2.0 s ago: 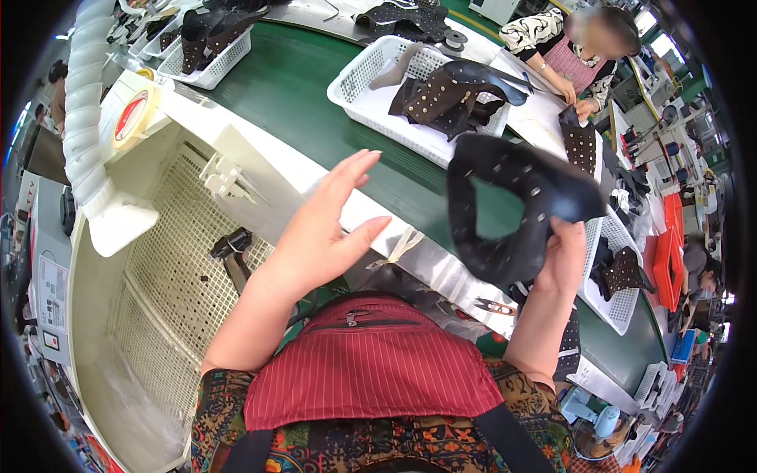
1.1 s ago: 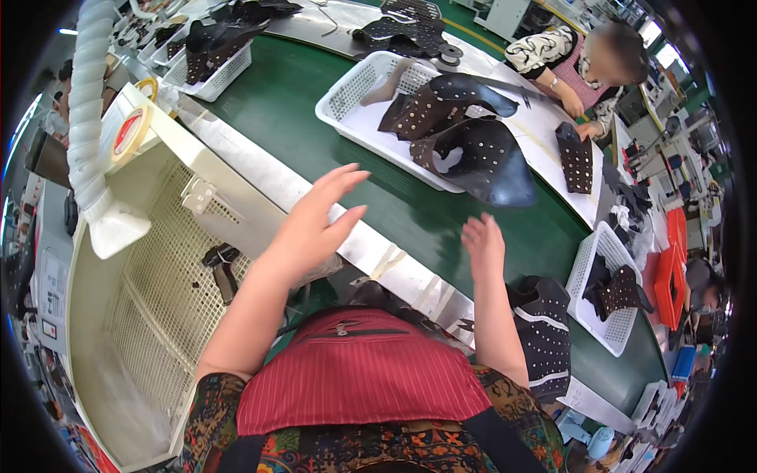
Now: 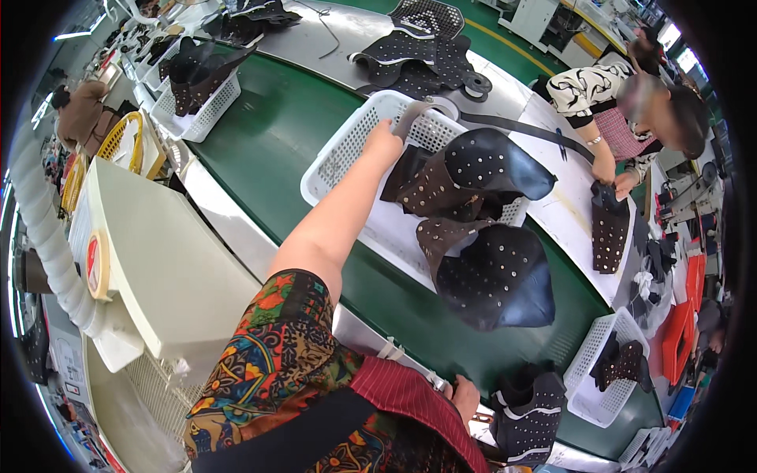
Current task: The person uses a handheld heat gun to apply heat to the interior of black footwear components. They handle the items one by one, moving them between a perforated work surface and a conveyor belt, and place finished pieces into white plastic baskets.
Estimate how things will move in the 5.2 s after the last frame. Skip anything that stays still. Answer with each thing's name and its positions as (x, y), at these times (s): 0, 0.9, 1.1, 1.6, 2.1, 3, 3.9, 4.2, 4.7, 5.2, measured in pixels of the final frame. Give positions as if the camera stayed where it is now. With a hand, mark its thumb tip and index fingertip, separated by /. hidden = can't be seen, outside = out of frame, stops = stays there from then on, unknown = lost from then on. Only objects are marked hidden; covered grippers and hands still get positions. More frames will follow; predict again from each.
black and brown studded boot upper: (491, 272) (491, 272) (491, 272) (491, 272) (491, 272) (389, 150) (291, 160) (284, 151) stops
white plastic basket: (396, 195) (396, 195) (396, 195) (396, 195) (407, 192) (269, 138) (258, 128) stops
gray-brown leather strip: (408, 117) (399, 117) (407, 72) (429, 42) (425, 75) stops
left hand: (391, 137)/(386, 121) (394, 106)/(400, 103) (404, 57)/(412, 54) (429, 35)/(428, 30) (373, 122)/(370, 91) (330, 90)/(286, 58) (330, 182)/(321, 170) (362, 215)/(360, 182) (422, 357)/(443, 346) (427, 397)/(451, 391)
right hand: (447, 388)/(459, 377) (442, 388)/(452, 381) (446, 389)/(455, 382) (443, 394)/(454, 385) (448, 393)/(458, 385) (453, 390)/(460, 383) (444, 383)/(451, 383) (443, 381)/(449, 383) (449, 378)/(460, 372) (484, 375)/(483, 368)

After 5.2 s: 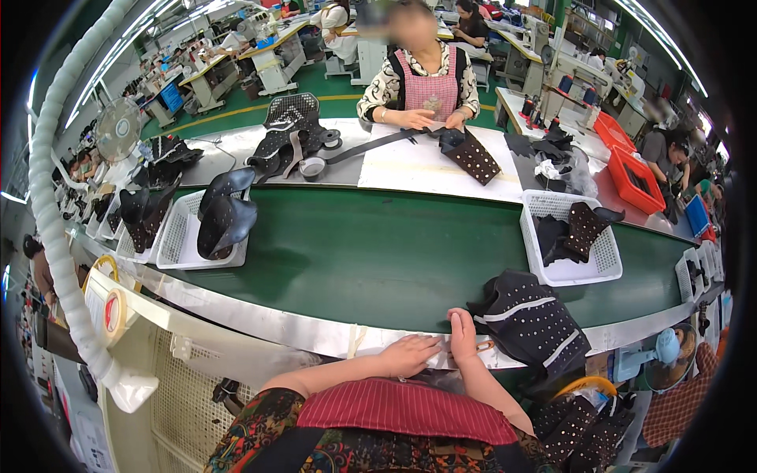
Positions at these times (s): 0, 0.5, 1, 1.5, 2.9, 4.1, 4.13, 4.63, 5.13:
orange and black thread snips: (484, 345) hidden hidden hidden (450, 345) stops
left hand: (424, 365)/(439, 347) (439, 375)/(458, 353) (438, 373)/(456, 358) (435, 373)/(455, 360) (350, 329)/(347, 314) stops
right hand: (454, 316)/(450, 313) (459, 315)/(453, 313) (457, 315)/(452, 315) (464, 317)/(458, 315) (445, 351)/(454, 342) (456, 348)/(455, 337) stops

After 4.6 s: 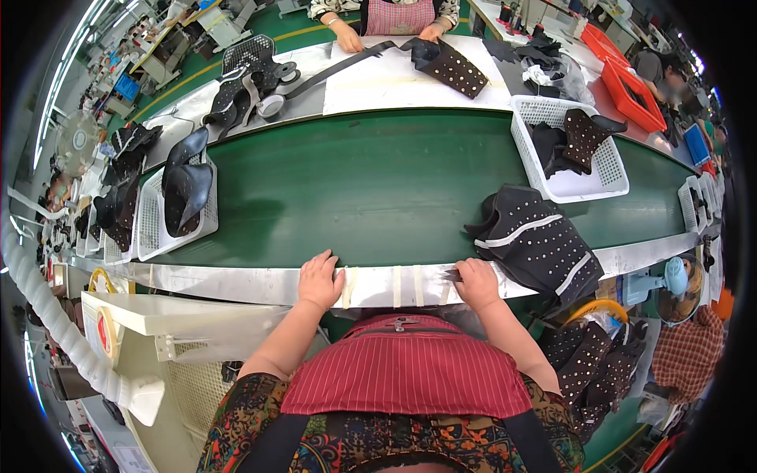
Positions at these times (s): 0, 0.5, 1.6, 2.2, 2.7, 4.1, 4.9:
orange and black thread snips: (455, 274) (456, 274) (456, 275) (456, 268) (489, 299) (585, 253) (586, 258)
left hand: (341, 273)/(334, 257) (343, 274)/(337, 258) (340, 277)/(337, 262) (342, 269)/(335, 255) (321, 263)/(315, 255) stops
right hand: (458, 279)/(458, 269) (459, 278)/(460, 265) (456, 281)/(461, 265) (459, 273)/(459, 263) (484, 302)/(482, 298) (577, 258)/(582, 250) (578, 265)/(582, 257)

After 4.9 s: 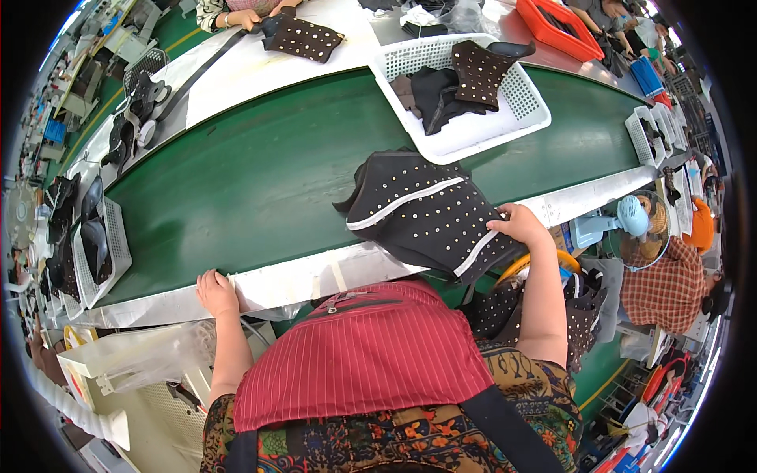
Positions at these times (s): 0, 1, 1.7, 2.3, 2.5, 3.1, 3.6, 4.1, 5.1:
orange and black thread snips: (503, 215) (478, 73) (481, 70) (300, 280) (293, 324) (300, 349) (290, 351) (282, 344) (283, 320)
translucent plastic bag: hidden hidden hidden (256, 321) (256, 321) (267, 309) (277, 299) (254, 334) (263, 333)
left hand: (217, 274)/(214, 270) (220, 283)/(216, 278) (220, 281)/(215, 276) (222, 300)/(209, 292) (266, 337)/(258, 325) (298, 318)/(298, 297) (278, 308)/(276, 296) (293, 355)/(300, 345) (296, 360)/(300, 353)
right hand: (492, 226)/(499, 213) (469, 78)/(479, 76) (469, 69)/(475, 68) (305, 284)/(285, 272) (293, 331)/(288, 324) (304, 354)/(281, 334) (291, 353)/(284, 348) (282, 348)/(276, 339) (284, 323)/(276, 317)

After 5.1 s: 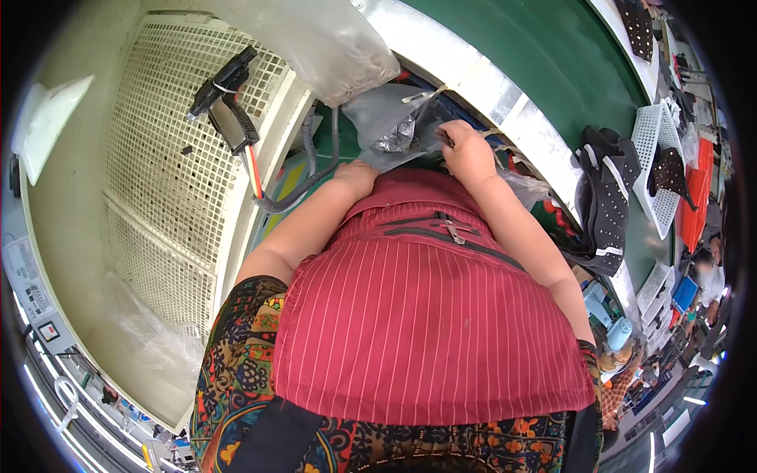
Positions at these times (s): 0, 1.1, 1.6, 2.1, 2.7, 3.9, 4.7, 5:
orange and black thread snips: (446, 138) (516, 185) (641, 231) hidden hidden (538, 145) (529, 149) (531, 145)
white plastic basket: (658, 171) (658, 171) (658, 171) (652, 158) (685, 186) (550, 9) stops
black and brown studded boot upper: (669, 173) (669, 173) (669, 173) (669, 173) (694, 211) (578, 18) stops
translucent plastic bag: (396, 127) (462, 136) hidden hidden (440, 119) hidden hidden hidden
left hand: (368, 180)/(373, 176) (411, 134)/(412, 127) (533, 125)/(540, 107) (520, 127)/(526, 113) (531, 134)/(535, 117) outside (441, 41)/(438, 32) (441, 40)/(437, 34)
right hand: (443, 142)/(441, 129) (510, 186)/(513, 188) (640, 226)/(645, 222) (645, 196)/(633, 197) (666, 222)/(659, 221) (535, 149)/(540, 135) (529, 157)/(539, 143) (529, 154)/(542, 142)

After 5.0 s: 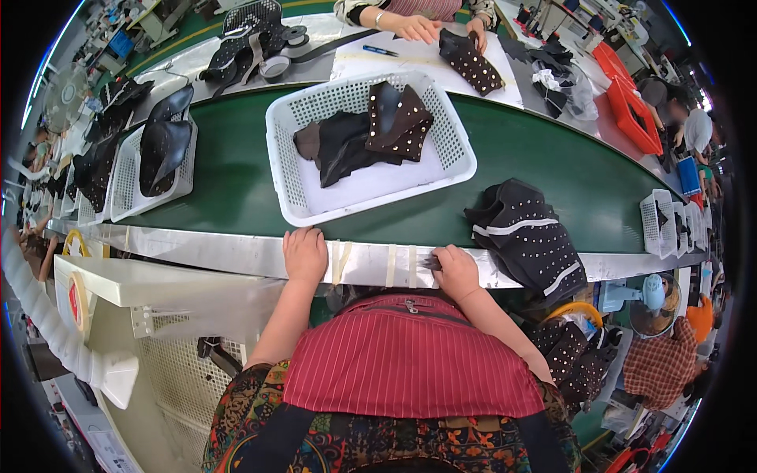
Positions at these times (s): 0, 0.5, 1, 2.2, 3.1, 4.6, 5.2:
orange and black thread snips: (432, 263) (425, 238) (417, 248) (553, 242) (517, 163) stops
white plastic basket: (368, 148) (368, 148) (368, 148) (368, 148) (328, 142) (290, 158) (290, 158)
left hand: (321, 236)/(317, 231) (326, 244)/(323, 234) (333, 261)/(326, 239) (463, 237)/(468, 210) (320, 203)/(324, 185) (444, 152)/(443, 134) (441, 140)/(440, 122)
right hand: (436, 269)/(437, 254) (432, 244)/(432, 233) (420, 252)/(420, 241) (543, 243)/(544, 233) (511, 164)/(512, 159) (449, 152)/(450, 132) (445, 141)/(446, 124)

